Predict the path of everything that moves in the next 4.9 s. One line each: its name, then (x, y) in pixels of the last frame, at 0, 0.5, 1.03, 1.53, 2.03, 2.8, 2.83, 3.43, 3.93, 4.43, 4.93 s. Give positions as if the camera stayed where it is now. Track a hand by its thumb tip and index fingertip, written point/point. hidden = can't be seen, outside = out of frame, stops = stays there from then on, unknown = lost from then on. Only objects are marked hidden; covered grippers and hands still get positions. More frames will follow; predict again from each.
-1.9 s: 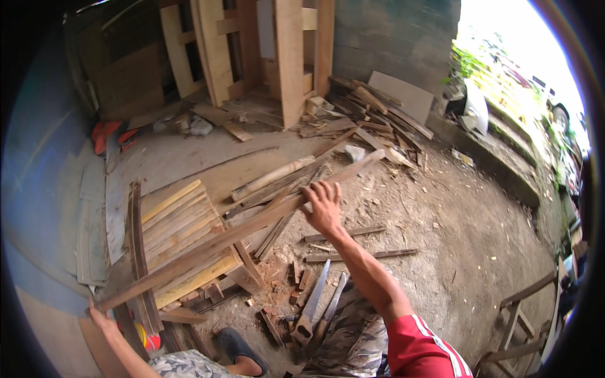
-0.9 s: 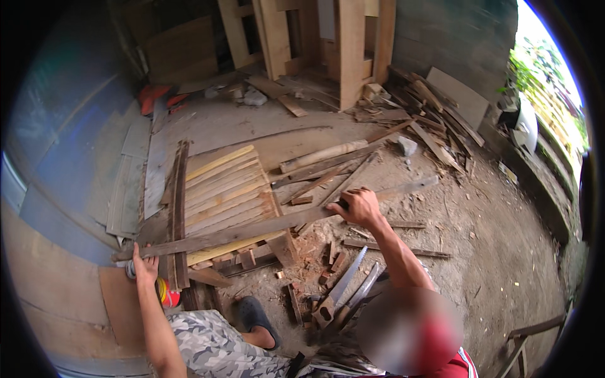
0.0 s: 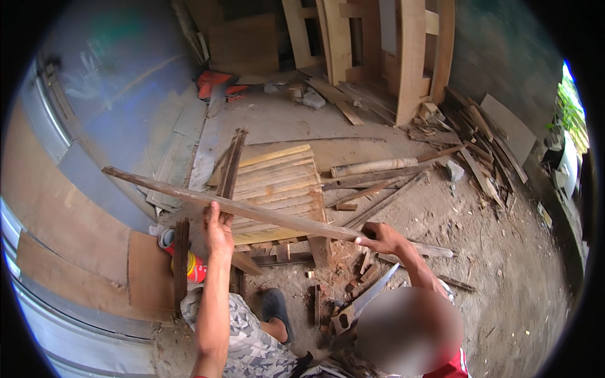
long weathered wooden slat: (279, 218) (302, 233) (305, 239) (285, 221) (274, 221) (254, 231) (255, 230) (227, 187) (227, 171) (219, 205) (217, 227)
left hand: (212, 204)/(210, 201) (177, 215)/(180, 215) (161, 232)/(177, 233) (150, 234)/(164, 235) (150, 238)/(158, 243) (142, 234)/(150, 233) (141, 233)/(150, 231) (155, 141)/(147, 150) (162, 134)/(154, 146) (158, 192)/(152, 205) (152, 228)/(148, 236)
right hand: (353, 241)/(363, 237) (337, 240)/(351, 228) (325, 249)/(331, 227) (349, 228)/(358, 199) (422, 189)/(419, 185) (398, 200)/(391, 205) (398, 200)/(391, 205) (385, 251)/(396, 266) (401, 226)/(406, 240) (402, 202)/(398, 202) (372, 195)/(369, 199)

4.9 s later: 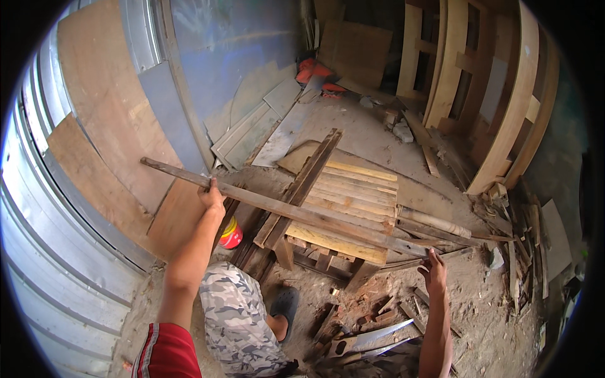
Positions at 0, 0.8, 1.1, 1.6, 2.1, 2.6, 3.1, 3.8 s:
long weathered wooden slat: (284, 209) (281, 215) (294, 219) (307, 221) (308, 222) (310, 223) (307, 223) (303, 220)
dark brown wooden beam: (304, 187) (304, 187) (304, 187) (311, 180) (341, 201) (348, 211) (376, 223) (384, 226)
left hand: (214, 177)/(205, 181) (211, 183)/(213, 185) (251, 199)/(241, 195) (279, 246)/(278, 226) (338, 281)/(345, 263) (347, 279)/(331, 260) (365, 296)/(351, 271) (372, 296)/(358, 269)
right hand: (432, 249)/(427, 252) (420, 251)/(415, 255) (427, 248)/(418, 251) (422, 245)/(415, 245) stops

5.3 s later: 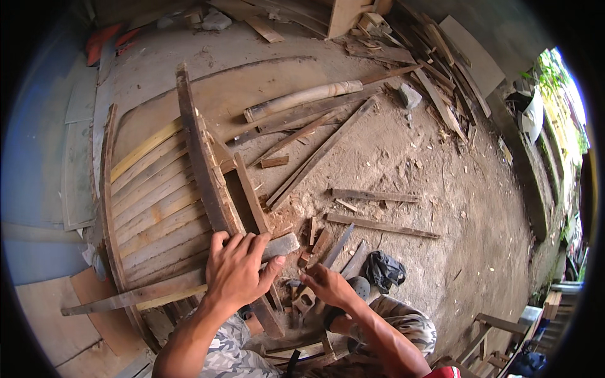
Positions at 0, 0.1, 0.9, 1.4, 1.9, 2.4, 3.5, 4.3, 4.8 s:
long weathered wooden slat: (175, 284) (179, 283) (168, 283) (164, 288) (168, 290) (153, 285) (147, 280) (140, 287) (143, 293)
hand saw with wooden handle: (331, 257) (331, 257) (331, 257) (324, 259) (320, 263) (329, 280) (315, 307) (310, 297) (316, 310)
left hand: (284, 258)/(266, 236) (285, 255)/(267, 235) (279, 235)/(269, 217) (281, 231)/(268, 221) (278, 229)/(261, 231) (294, 220)/(270, 222) (276, 212)/(254, 214) (269, 211)/(250, 208) (268, 211)/(249, 213)
right hand: (303, 275)/(311, 272) (312, 287)/(320, 283) (304, 296)/(312, 291) (299, 297)/(303, 296) (285, 303)/(300, 298) (319, 300)/(322, 299) (328, 365)/(331, 357) (328, 363)/(341, 345) (338, 371)/(349, 353)

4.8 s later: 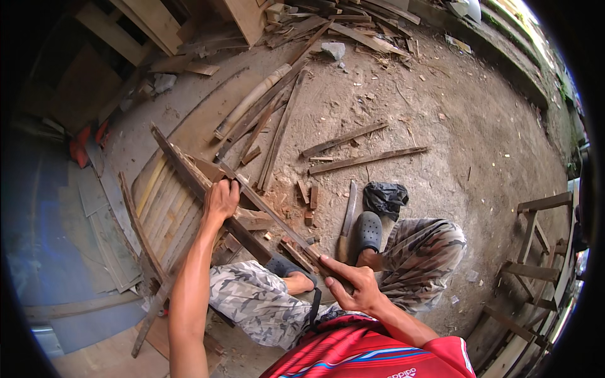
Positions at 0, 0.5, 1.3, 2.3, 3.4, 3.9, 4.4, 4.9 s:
hand saw with wooden handle: (284, 227) (278, 220) (290, 225) (263, 188) (247, 184) (261, 205) (283, 228) (287, 223)
right hand: (329, 280)/(324, 255) (327, 280)/(323, 253) (321, 262)/(315, 237) (298, 233)/(294, 210) (269, 217)/(266, 193) (292, 247)/(286, 218) (324, 272)/(316, 243) (318, 262)/(311, 234)

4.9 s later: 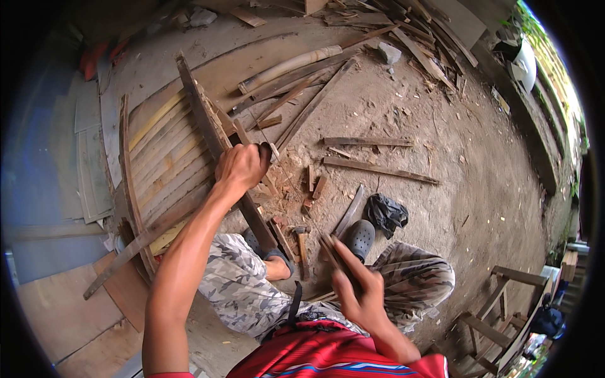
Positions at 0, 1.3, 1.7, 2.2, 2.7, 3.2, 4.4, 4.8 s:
hand saw with wooden handle: (310, 215) (310, 208) (274, 154) (274, 153) (308, 217) (312, 215) (307, 218) (274, 153)
right hand: (335, 270)/(337, 238) (344, 285)/(345, 258) (307, 212)/(309, 183) (305, 210)/(308, 181) (333, 276)/(335, 245) (345, 287)/(346, 255) (332, 274)/(334, 241) (300, 196)/(302, 169)

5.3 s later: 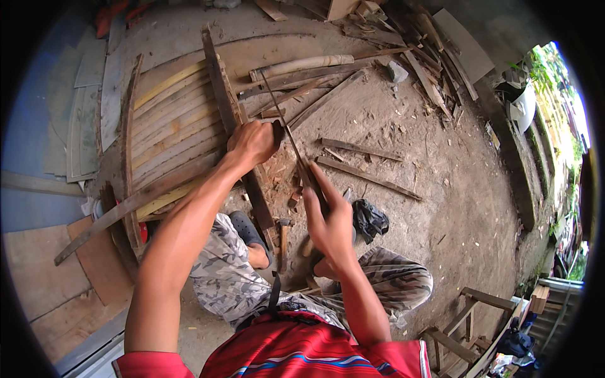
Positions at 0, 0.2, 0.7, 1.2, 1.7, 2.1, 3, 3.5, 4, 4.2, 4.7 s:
hand saw with wooden handle: (291, 140) (295, 160) (289, 135) (294, 154) (310, 197) (298, 163) (304, 179) (315, 203) (295, 161) (316, 200) (306, 185)
left hand: (269, 126)/(259, 142) (268, 128)/(259, 145) (268, 126)/(258, 142) (269, 130)/(260, 145) (276, 129)/(264, 149) (275, 127)/(262, 148) (277, 130)/(266, 150) (277, 128)/(268, 152) (269, 128)/(259, 146) (278, 127)/(266, 151) (270, 128)/(261, 147)
right hand: (310, 199)/(316, 172) (317, 223)/(324, 196) (307, 191)/(315, 165) (314, 213)/(320, 187) (335, 275)/(342, 247) (321, 234)/(328, 208) (324, 255)/(332, 226) (339, 289)/(346, 261) (317, 229)/(324, 200) (342, 282)/(349, 249) (323, 246)/(333, 213)

